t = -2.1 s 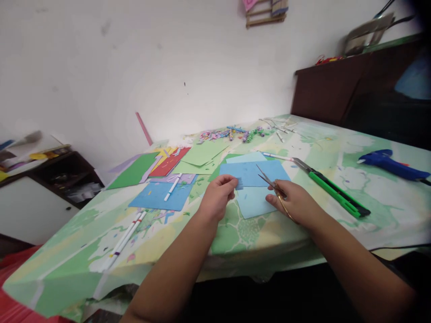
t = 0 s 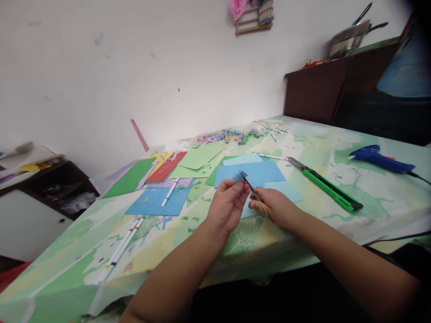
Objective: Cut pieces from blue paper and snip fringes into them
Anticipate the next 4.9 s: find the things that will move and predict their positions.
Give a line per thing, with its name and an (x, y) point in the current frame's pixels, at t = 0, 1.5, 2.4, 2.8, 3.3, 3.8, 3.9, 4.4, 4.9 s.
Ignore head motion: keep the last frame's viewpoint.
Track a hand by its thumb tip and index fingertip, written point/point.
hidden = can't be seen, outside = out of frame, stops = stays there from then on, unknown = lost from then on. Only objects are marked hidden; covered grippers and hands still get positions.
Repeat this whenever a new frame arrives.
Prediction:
gold-handled scissors: (255, 193) (265, 185) (258, 129) (276, 131) (267, 152) (273, 154) (279, 152) (320, 144) (367, 161)
small fringed blue paper piece: (239, 177) (234, 177) (250, 138) (264, 143) (264, 143) (264, 143) hidden hidden hidden
large blue paper sheet: (252, 173) (252, 173) (252, 173) (252, 173) (253, 189) (240, 180) (234, 169) (270, 177) (282, 156)
left hand: (242, 183)/(233, 185) (236, 182)/(228, 183) (233, 179)/(236, 171) (235, 184)/(233, 180) (237, 189)/(230, 181) (222, 176)/(220, 177) (221, 169)/(221, 170) (240, 178)/(240, 179) (280, 181)/(285, 192)
right hand: (247, 202)/(250, 203) (256, 194)/(263, 198) (251, 139)/(253, 141) (273, 138)/(279, 140) (260, 159)/(272, 163) (266, 161)/(280, 165) (271, 156)/(282, 165) (295, 153)/(284, 151) (329, 154)/(319, 155)

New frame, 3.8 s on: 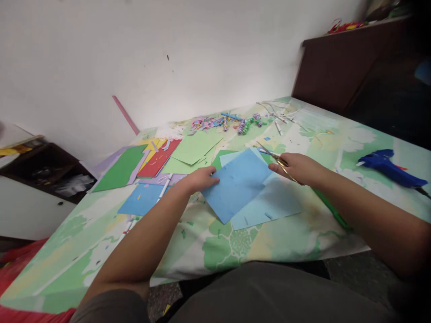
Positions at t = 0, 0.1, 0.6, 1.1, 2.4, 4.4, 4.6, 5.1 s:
gold-handled scissors: (276, 159) (283, 159) (338, 167) (393, 205) (280, 226) (309, 178) (325, 177) (297, 221)
large blue paper sheet: (237, 184) (232, 174) (271, 194) (288, 173) (277, 159) (244, 173) (252, 178) (262, 141)
left hand: (218, 181)/(216, 179) (217, 175)/(217, 174) (239, 198)/(237, 195) (283, 212)/(286, 219) (274, 195)/(265, 228) (235, 204)/(235, 183) (229, 180)/(231, 169) (252, 186)/(250, 193)
right hand: (268, 167)/(283, 172) (274, 163)/(285, 173) (305, 175)/(291, 165) (348, 189)/(333, 182) (271, 233)/(273, 241) (288, 192)/(295, 189) (296, 188)/(306, 185) (286, 232)/(293, 237)

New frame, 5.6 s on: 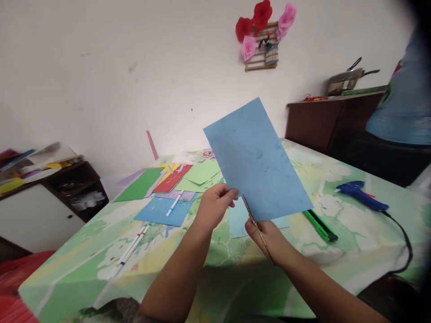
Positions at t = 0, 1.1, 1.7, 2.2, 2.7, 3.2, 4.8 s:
gold-handled scissors: (253, 221) (237, 216) (238, 222) (239, 222) (238, 223) (242, 222) (242, 218)
large blue paper sheet: (257, 161) (238, 168) (246, 177) (250, 176) (244, 175) (246, 175) (254, 173)
left hand: (237, 190)/(236, 197) (226, 195)/(221, 207) (228, 204)/(226, 215) (230, 203)/(228, 214) (231, 204)/(226, 215) (229, 190)/(230, 201) (232, 197)/(233, 207)
right hand: (245, 220)/(248, 231) (232, 218)/(230, 231) (232, 228)/(229, 237) (231, 228)/(235, 240) (230, 229)/(234, 239) (233, 228)/(237, 238) (232, 221)/(227, 225)

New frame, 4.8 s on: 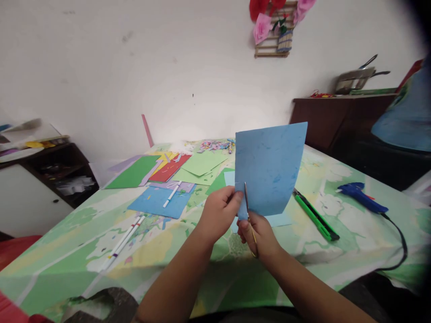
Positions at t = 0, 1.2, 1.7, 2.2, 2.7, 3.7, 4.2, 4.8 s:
gold-handled scissors: (249, 215) (266, 195) (248, 194) (247, 198) (249, 202) stops
large blue paper sheet: (269, 169) (265, 182) (270, 185) stops
narrow blue paper strip: (241, 201) (231, 192) (232, 193) (236, 194) (238, 197) stops
left hand: (240, 193)/(241, 203) (233, 186)/(233, 185) (235, 188)/(236, 193) (240, 194)/(241, 199) (241, 199)/(244, 204) stops
right hand: (239, 219)/(231, 220) (261, 203)/(272, 201) (242, 207)/(251, 203) (244, 213)/(250, 207) (247, 217)/(253, 211) (245, 219)/(254, 212) (245, 218)/(257, 212) (246, 218)/(258, 211)

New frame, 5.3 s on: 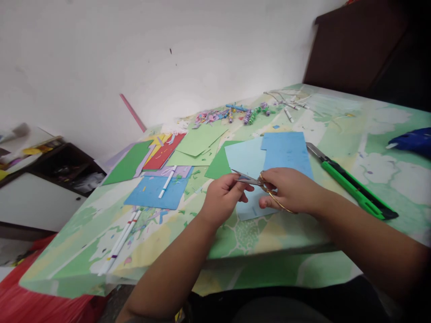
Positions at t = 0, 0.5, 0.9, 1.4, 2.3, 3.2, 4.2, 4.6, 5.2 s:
right hand: (256, 204)/(270, 193) (254, 207)/(266, 194) (254, 208)/(268, 194) (256, 206)/(267, 191) (254, 202)/(267, 197) (252, 206)/(267, 198) (253, 200)/(265, 195) (254, 204)/(263, 198) (253, 207)/(265, 194)

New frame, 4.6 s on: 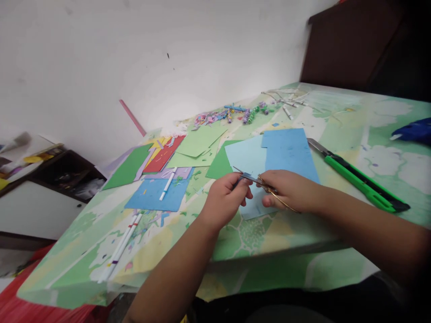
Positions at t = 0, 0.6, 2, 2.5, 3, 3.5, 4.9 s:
right hand: (257, 202)/(266, 196) (257, 205)/(268, 192) (257, 199)/(272, 191) (257, 201)/(271, 192) (256, 202)/(272, 190) (257, 199)/(275, 190) (260, 209)/(275, 197)

